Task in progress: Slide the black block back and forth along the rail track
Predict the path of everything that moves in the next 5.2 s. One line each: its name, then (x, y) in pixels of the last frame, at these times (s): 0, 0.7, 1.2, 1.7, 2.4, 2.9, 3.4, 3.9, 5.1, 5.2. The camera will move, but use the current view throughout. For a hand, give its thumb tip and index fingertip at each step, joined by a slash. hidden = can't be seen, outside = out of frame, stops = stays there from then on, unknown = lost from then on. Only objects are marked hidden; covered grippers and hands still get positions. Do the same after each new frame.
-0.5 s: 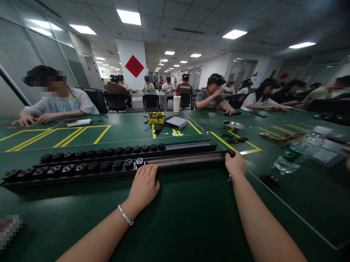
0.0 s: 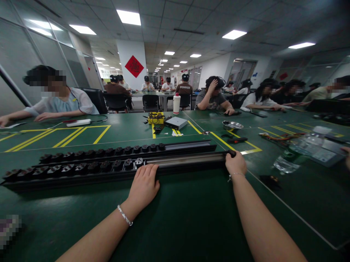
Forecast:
black sliding block: (232, 154) (232, 154) (232, 153) (234, 154) (236, 154) (237, 154) (238, 154) (245, 156) hidden hidden
right hand: (228, 154)/(232, 152) (228, 154)/(232, 152) (228, 154)/(232, 152) (230, 154)/(234, 152) (231, 154)/(235, 152) (232, 154)/(236, 152) (232, 154)/(236, 152) (241, 157)/(245, 154) (193, 154)/(193, 146) (182, 155)/(181, 149)

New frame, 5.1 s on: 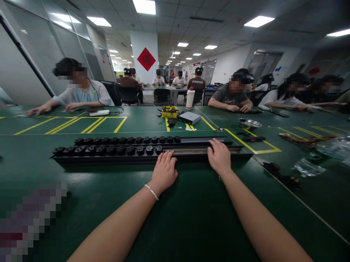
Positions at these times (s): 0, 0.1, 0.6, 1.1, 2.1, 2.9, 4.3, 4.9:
left hand: (175, 169)/(177, 161) (174, 169)/(177, 161) (167, 164)/(163, 147) (167, 165)/(164, 148) (167, 163)/(165, 147) (166, 163)/(166, 147) (166, 163)/(168, 147) (167, 166)/(167, 147)
right hand: (210, 148)/(209, 141) (199, 148)/(197, 142) (188, 154)/(187, 146) (184, 159)/(182, 151) (184, 160)/(182, 154) (184, 159)/(182, 154) (184, 160)/(182, 154) (174, 166)/(168, 153)

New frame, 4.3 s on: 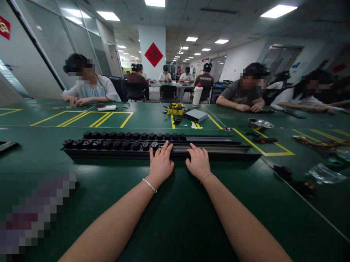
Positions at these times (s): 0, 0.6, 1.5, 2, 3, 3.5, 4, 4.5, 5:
right hand: (188, 158)/(186, 152) (178, 164)/(172, 151) (179, 161)/(173, 151) stops

